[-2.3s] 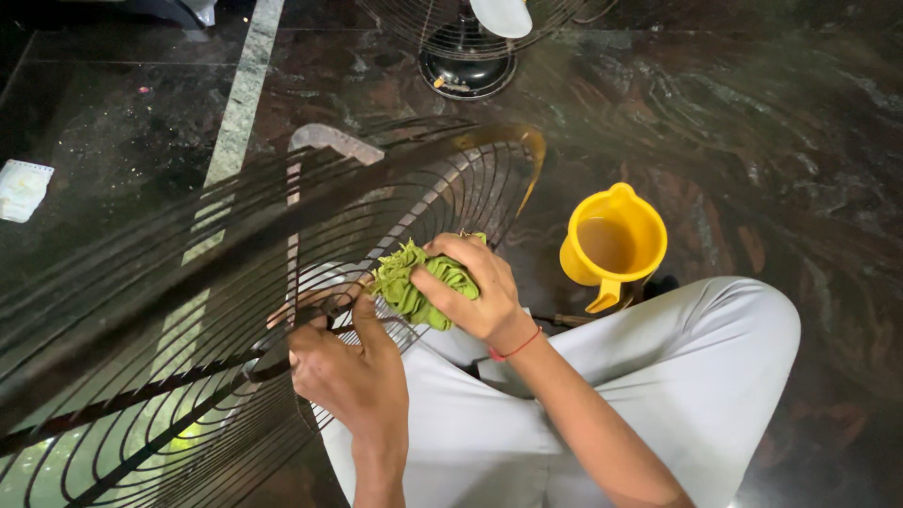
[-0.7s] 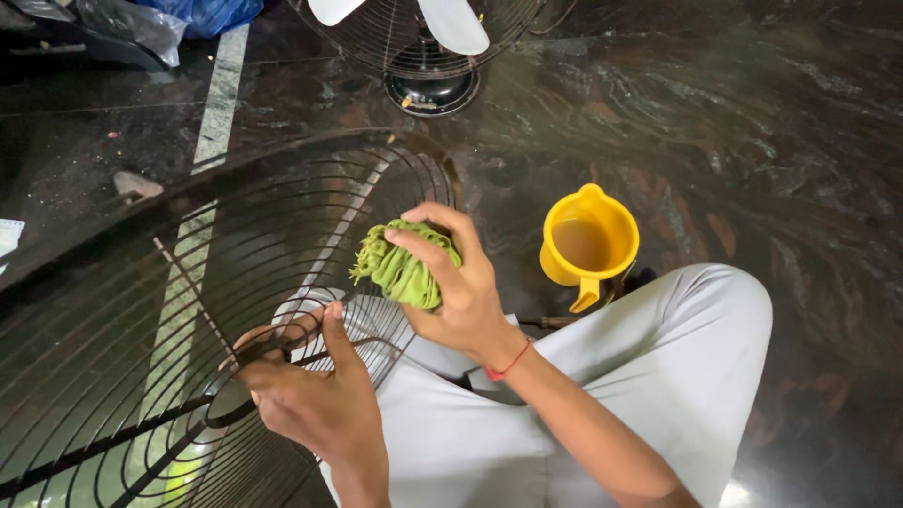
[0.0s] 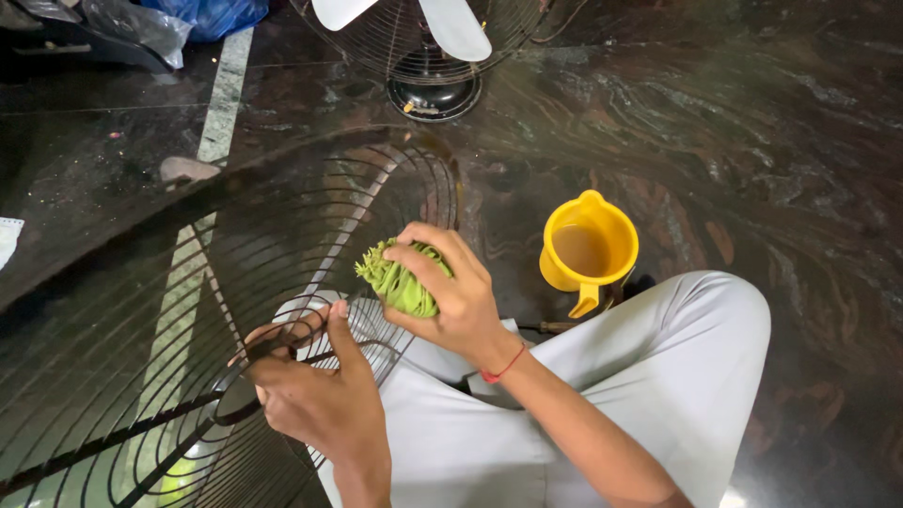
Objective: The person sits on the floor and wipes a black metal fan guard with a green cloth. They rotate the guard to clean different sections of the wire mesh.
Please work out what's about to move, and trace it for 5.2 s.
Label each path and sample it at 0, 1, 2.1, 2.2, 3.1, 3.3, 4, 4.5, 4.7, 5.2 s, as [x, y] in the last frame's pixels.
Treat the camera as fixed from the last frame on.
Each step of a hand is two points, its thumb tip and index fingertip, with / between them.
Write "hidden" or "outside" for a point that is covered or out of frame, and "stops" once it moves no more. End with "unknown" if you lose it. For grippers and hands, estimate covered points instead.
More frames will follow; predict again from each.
black wire fan guard: [237, 339] [229, 336] [218, 341] stops
green cloth: [404, 278] [394, 291] [386, 307] stops
left hand: [340, 304]/[296, 348] [332, 299]/[279, 339] [325, 305]/[260, 352] [326, 304]/[267, 354] [323, 305]/[260, 343] [324, 303]/[265, 348] [323, 303]/[281, 349] [325, 302]/[271, 339] [326, 299]/[277, 343] [331, 299]/[281, 346]
right hand: [387, 306]/[393, 253] [383, 319]/[386, 270] [376, 337]/[374, 286] [375, 341]/[373, 290] [369, 347]/[370, 295] [367, 347]/[369, 297] [369, 345]/[370, 295] [371, 343]/[373, 294] stops

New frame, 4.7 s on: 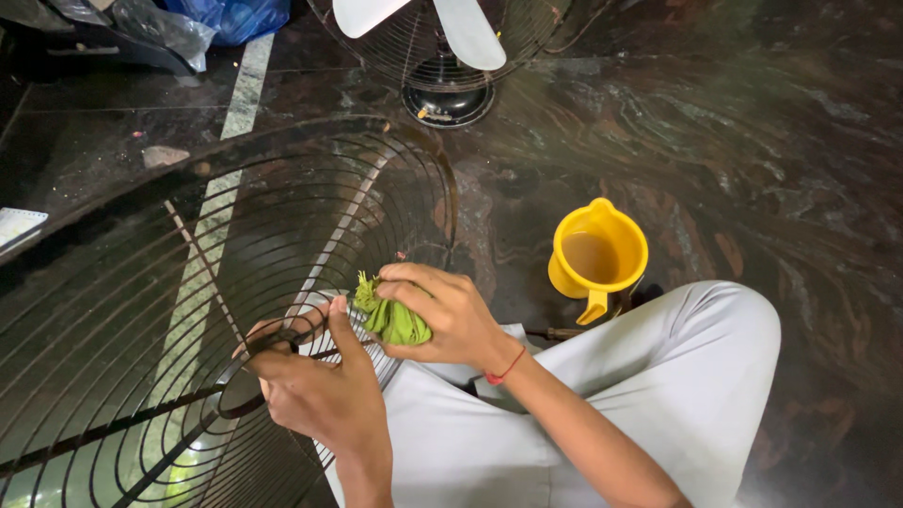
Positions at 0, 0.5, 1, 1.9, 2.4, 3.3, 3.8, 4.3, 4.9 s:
black wire fan guard: [237, 330] [238, 335] [255, 340] [284, 334] [324, 271] [305, 282] [316, 285] [335, 280] [335, 275]
green cloth: [394, 310] [397, 312] [428, 270] [441, 259] [516, 215] [491, 232] [487, 241] [499, 237] [494, 234]
left hand: [340, 296]/[292, 337] [345, 297]/[296, 340] [359, 298]/[307, 334] [353, 279]/[292, 301] [395, 230]/[357, 255] [421, 248]/[406, 260] [426, 251]/[395, 267] [436, 252]/[413, 288] [435, 262]/[409, 284]
right hand: [383, 341]/[384, 294] [389, 341]/[390, 295] [412, 279]/[423, 246] [424, 284]/[442, 241] [487, 216]/[528, 181] [458, 239]/[490, 201] [448, 250]/[478, 208] [468, 252]/[492, 207] [461, 256]/[482, 212]

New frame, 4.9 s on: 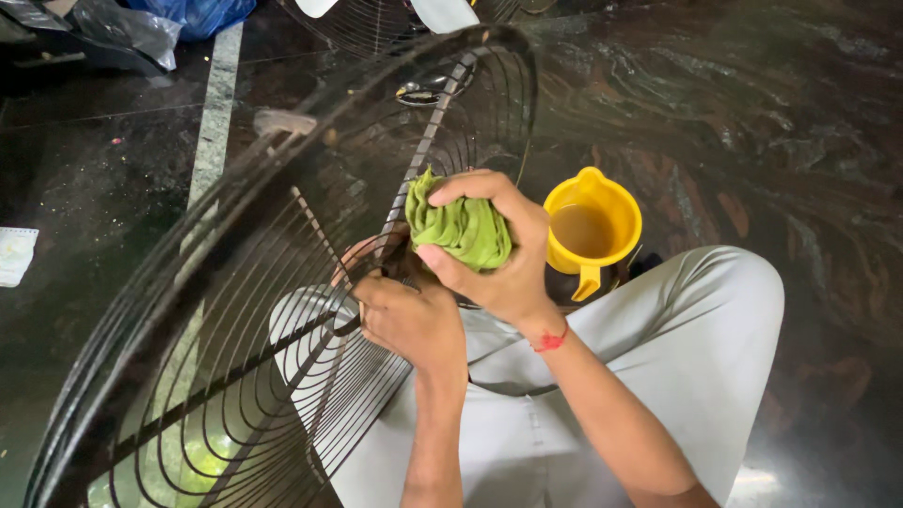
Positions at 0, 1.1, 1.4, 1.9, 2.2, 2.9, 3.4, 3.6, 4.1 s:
black wire fan guard: [308, 275] [325, 273] [332, 269] [291, 274] stops
green cloth: [459, 223] [466, 228] [477, 211] [456, 199] [450, 204] [450, 211] stops
left hand: [412, 253]/[387, 278] [426, 253]/[393, 271] [433, 242]/[398, 272] [413, 246]/[381, 273] stops
right hand: [425, 248]/[443, 199] [450, 240]/[456, 201] [459, 229]/[479, 170] [412, 233]/[472, 173] [431, 223]/[427, 183] [439, 233]/[440, 180] [441, 232]/[443, 184] [440, 230]/[445, 184] [439, 240]/[443, 187]

